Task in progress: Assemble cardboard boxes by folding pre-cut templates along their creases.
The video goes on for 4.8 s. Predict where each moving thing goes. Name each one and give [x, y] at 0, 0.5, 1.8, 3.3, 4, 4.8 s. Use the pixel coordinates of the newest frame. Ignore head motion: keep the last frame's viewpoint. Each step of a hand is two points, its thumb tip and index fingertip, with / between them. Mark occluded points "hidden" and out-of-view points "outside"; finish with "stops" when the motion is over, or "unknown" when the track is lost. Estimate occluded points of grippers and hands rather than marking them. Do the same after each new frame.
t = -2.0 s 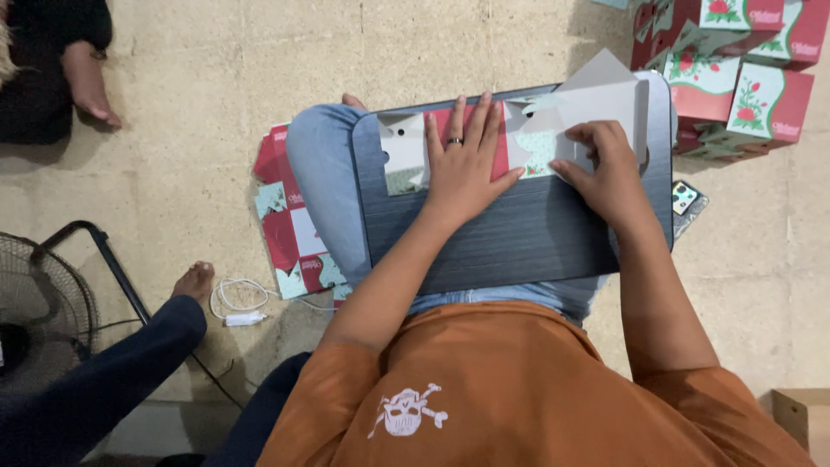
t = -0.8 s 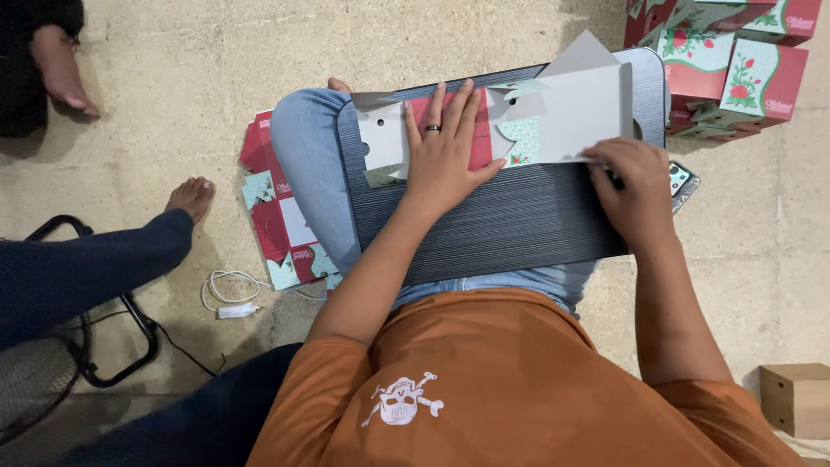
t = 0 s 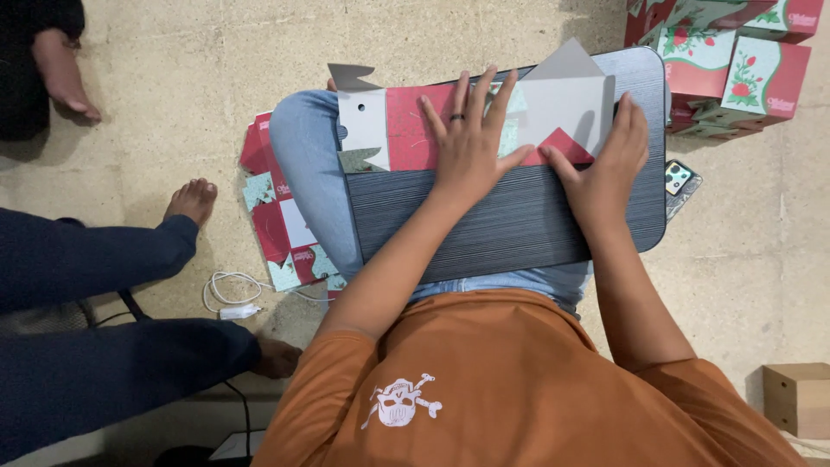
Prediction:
red and mint floral cardboard box template: [477, 125] [473, 125] [461, 128] [448, 134] [440, 143] [441, 143]
left hand: [533, 148]/[512, 77] [536, 157]/[516, 95] [520, 155]/[506, 98] [515, 142]/[512, 91] [507, 146]/[500, 95] [508, 143]/[507, 100]
right hand: [545, 147]/[628, 99] [559, 153]/[616, 95] [569, 146]/[588, 108] [530, 112]/[521, 97] [526, 106]/[527, 102] [543, 89]/[542, 91]

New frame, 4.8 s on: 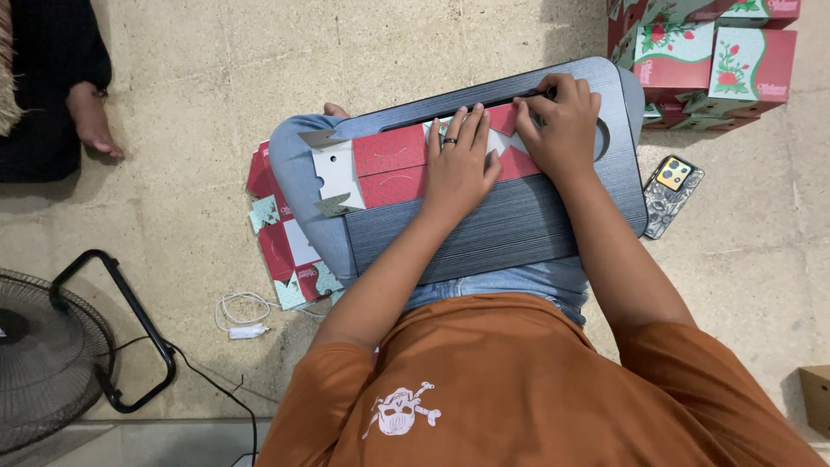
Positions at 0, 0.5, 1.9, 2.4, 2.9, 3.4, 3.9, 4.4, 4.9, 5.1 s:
red and mint floral cardboard box template: [431, 158] [450, 159] [472, 161] [473, 163] [478, 163] [467, 165] [471, 166] [453, 167] [455, 165] [462, 163]
left hand: [494, 153]/[488, 114] [484, 163]/[486, 125] [360, 160]/[335, 151] [369, 163]/[367, 149] [368, 164]/[369, 149] [354, 168]/[357, 152] [363, 166]/[364, 148] [335, 170]/[331, 150] [375, 180]/[341, 144] [401, 180]/[390, 148]
right hand: [520, 100]/[520, 103] [558, 101]/[551, 85] [501, 181]/[495, 152] [498, 168]/[497, 140] [541, 130]/[540, 129] [524, 138]/[522, 138] [487, 170]/[481, 167] [439, 210]/[443, 155] [418, 209]/[425, 129] [418, 207]/[428, 127]

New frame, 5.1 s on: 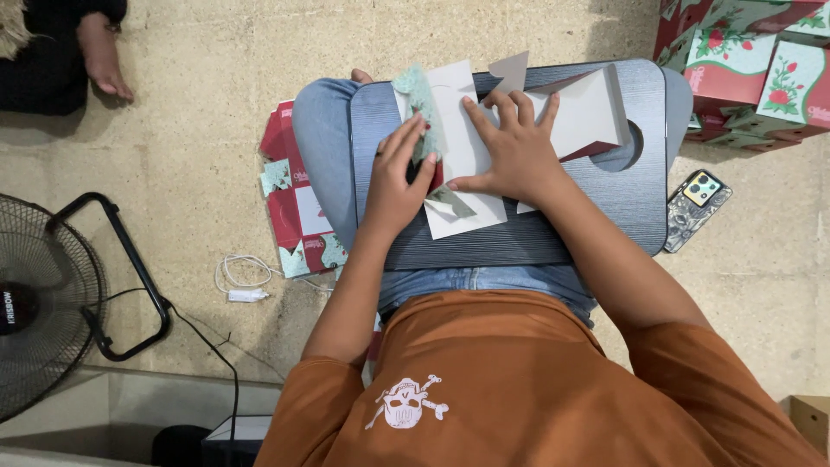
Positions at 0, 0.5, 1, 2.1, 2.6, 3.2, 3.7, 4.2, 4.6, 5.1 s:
red and mint floral cardboard box template: [499, 145] [504, 137] [506, 134] [508, 133] [511, 135] [457, 143] [482, 145] [483, 137] [482, 140] [494, 177]
left hand: [434, 155]/[426, 119] [444, 146]/[431, 103] [429, 181]/[413, 145] [440, 157]/[409, 124] [419, 148]/[372, 114] [378, 150]/[375, 127] [427, 145]/[427, 123] [487, 136]/[491, 110] [462, 108]/[445, 69] [473, 174]/[448, 130]
right hand: [446, 186]/[467, 103] [456, 163]/[463, 112] [445, 166]/[461, 111] [451, 158]/[462, 110] [452, 156]/[463, 111] [504, 139]/[486, 131] [459, 161]/[467, 101] [496, 120]/[496, 79] [483, 125]/[500, 79] [493, 163]/[498, 119]

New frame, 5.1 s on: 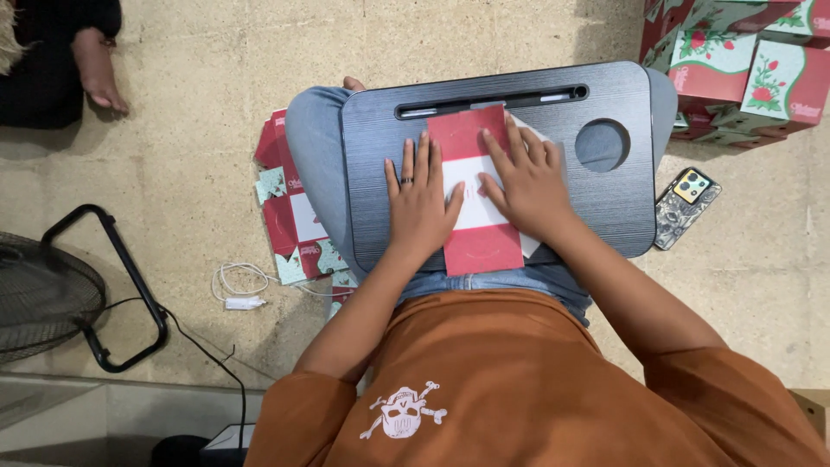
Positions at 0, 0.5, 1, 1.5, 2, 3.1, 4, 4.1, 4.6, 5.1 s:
red and mint floral cardboard box template: [482, 188] [484, 192] [488, 193] [495, 172] [490, 156] [490, 150] [458, 162] [468, 160] [488, 158] [480, 160]
left hand: [462, 186]/[437, 144] [463, 150]/[432, 108] [456, 178]/[436, 149] [457, 145]/[443, 115] [466, 163]/[444, 121] [473, 111]/[447, 77] [381, 147]/[366, 80] [382, 156]/[379, 95] [443, 167]/[428, 106] [374, 159]/[355, 117]
right hand: [481, 175]/[484, 132] [482, 173]/[493, 129] [499, 161]/[506, 116] [499, 155]/[513, 104] [487, 148]/[492, 105] [509, 142]/[527, 104] [445, 189]/[433, 156] [456, 188]/[444, 154] [472, 173]/[472, 154] [477, 163]/[474, 151]

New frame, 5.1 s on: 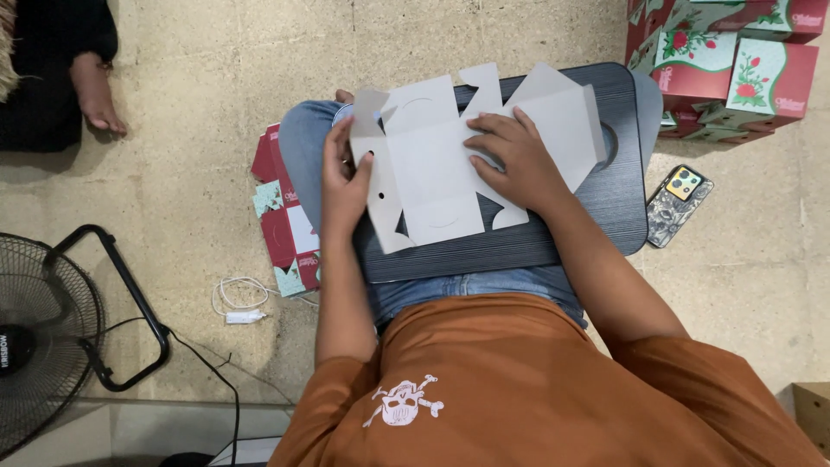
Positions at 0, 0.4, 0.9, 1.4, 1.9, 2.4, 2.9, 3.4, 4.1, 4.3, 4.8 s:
left hand: [369, 160]/[348, 118] [365, 171]/[364, 137] [349, 154]/[342, 141] [360, 143]/[355, 115] [382, 161]/[389, 152] [440, 199]/[440, 162] [445, 200]/[440, 156] [439, 200]/[433, 155] [447, 199]/[437, 153] [439, 202]/[437, 158] [448, 194]/[429, 143]
right hand: [471, 159]/[467, 148] [468, 160]/[464, 147] [468, 158]/[465, 149] [473, 253]/[453, 175] [463, 189]/[465, 163] [454, 197]/[460, 146] [454, 201]/[465, 147] [463, 195]/[466, 153] [455, 198]/[468, 154] [464, 199]/[467, 158] [454, 195]/[467, 157]

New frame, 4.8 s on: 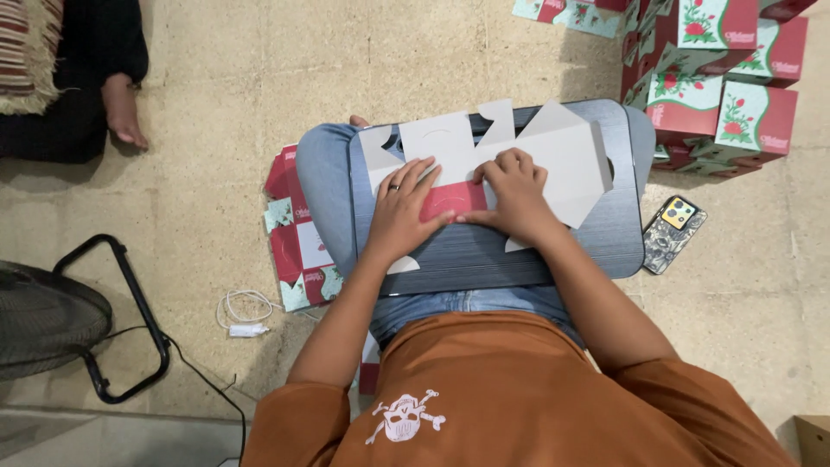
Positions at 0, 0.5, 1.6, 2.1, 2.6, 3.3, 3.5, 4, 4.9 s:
red and mint floral cardboard box template: [482, 174] [483, 170] [463, 142] [466, 142] [473, 142] stops
left hand: [456, 218]/[439, 170] [453, 210]/[436, 181] [450, 184]/[450, 165] [449, 185]/[450, 166] [461, 187]/[459, 169] [461, 193]/[464, 172] [457, 197]/[463, 173] [419, 261]/[417, 218] [443, 205]/[447, 194]
right hand: [462, 219]/[475, 184] [507, 224]/[504, 203] [521, 161]/[518, 149] [505, 172]/[496, 158] [507, 171]/[504, 159] [484, 189]/[473, 176] [479, 194]/[464, 178] [496, 182]/[474, 177] [485, 188]/[472, 180]

